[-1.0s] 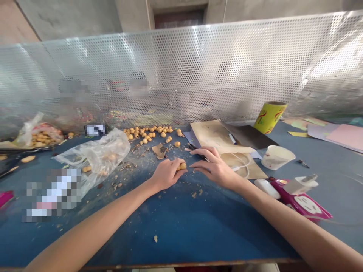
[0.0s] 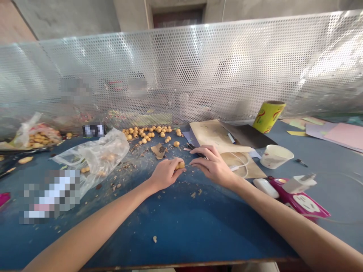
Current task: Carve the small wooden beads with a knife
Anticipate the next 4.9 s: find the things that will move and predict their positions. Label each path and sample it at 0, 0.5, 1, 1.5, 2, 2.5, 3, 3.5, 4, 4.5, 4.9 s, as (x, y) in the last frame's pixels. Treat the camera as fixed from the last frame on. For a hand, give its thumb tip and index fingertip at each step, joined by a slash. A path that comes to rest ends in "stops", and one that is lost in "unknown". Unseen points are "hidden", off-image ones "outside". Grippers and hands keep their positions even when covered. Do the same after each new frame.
right hand: (195, 165)/(189, 165) (195, 163)/(190, 163) (194, 163)/(190, 164) (191, 168)/(189, 167) (192, 171)/(188, 169) (192, 170)/(187, 169) (193, 169)/(189, 169) (195, 168)/(189, 162) (194, 167)/(186, 153) (191, 170)/(183, 160) (193, 169)/(183, 160)

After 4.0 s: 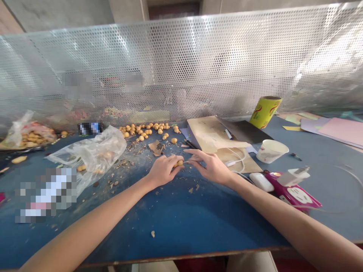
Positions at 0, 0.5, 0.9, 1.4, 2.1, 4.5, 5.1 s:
small tan gourd-shaped bead: (179, 162) (179, 164) (180, 165) (181, 164) (181, 165) (178, 173) (179, 173)
smartphone: (49, 193) (49, 193) (49, 193) (49, 193) (49, 193) hidden (195, 147)
right hand: (192, 162)/(184, 149) (189, 166)/(180, 156) (190, 165)/(180, 156) (193, 162)/(185, 153) (191, 164)/(184, 154) (186, 171)/(178, 169) (187, 171)/(178, 169)

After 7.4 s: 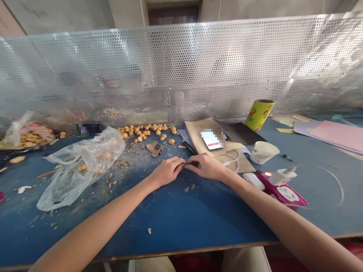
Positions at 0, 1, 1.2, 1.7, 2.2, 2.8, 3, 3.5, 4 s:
smartphone: (211, 139) (217, 136) (218, 136) stops
left hand: (183, 165)/(186, 165) (184, 166)/(185, 169) (184, 166)/(185, 168) (182, 163)/(183, 167) (176, 160)/(177, 163) (178, 163)/(179, 161) (179, 163)/(179, 162) (180, 165)/(177, 166) (179, 165)/(177, 167)
right hand: (188, 162)/(190, 165) (213, 140)/(223, 136) (215, 140)/(224, 137) (202, 137)/(209, 131) (182, 162)/(177, 156) (184, 162)/(181, 162) (184, 162)/(181, 163) (184, 162)/(185, 164) (184, 164)/(190, 170)

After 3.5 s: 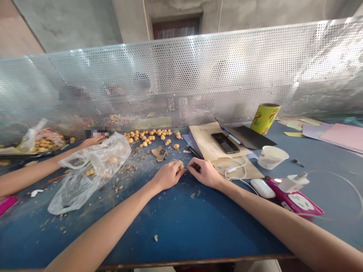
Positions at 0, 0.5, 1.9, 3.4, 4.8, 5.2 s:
right hand: (189, 168)/(190, 170) (189, 169)/(195, 176) stops

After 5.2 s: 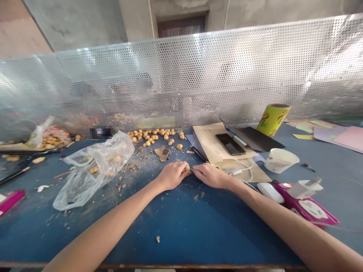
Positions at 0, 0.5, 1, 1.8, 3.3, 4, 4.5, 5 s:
left hand: (190, 172)/(186, 172) (190, 172)/(186, 172) (190, 172)/(187, 172) (190, 171)/(189, 172) (190, 172)/(189, 174) (190, 171)/(189, 173) (183, 166)/(184, 166) (186, 166)/(185, 165)
right hand: (194, 171)/(201, 178) (193, 171)/(199, 178) (195, 172)/(202, 178) (195, 166)/(203, 170) (223, 146)/(236, 138) (222, 145)/(234, 137) (186, 169)/(184, 162) (189, 165)/(188, 168)

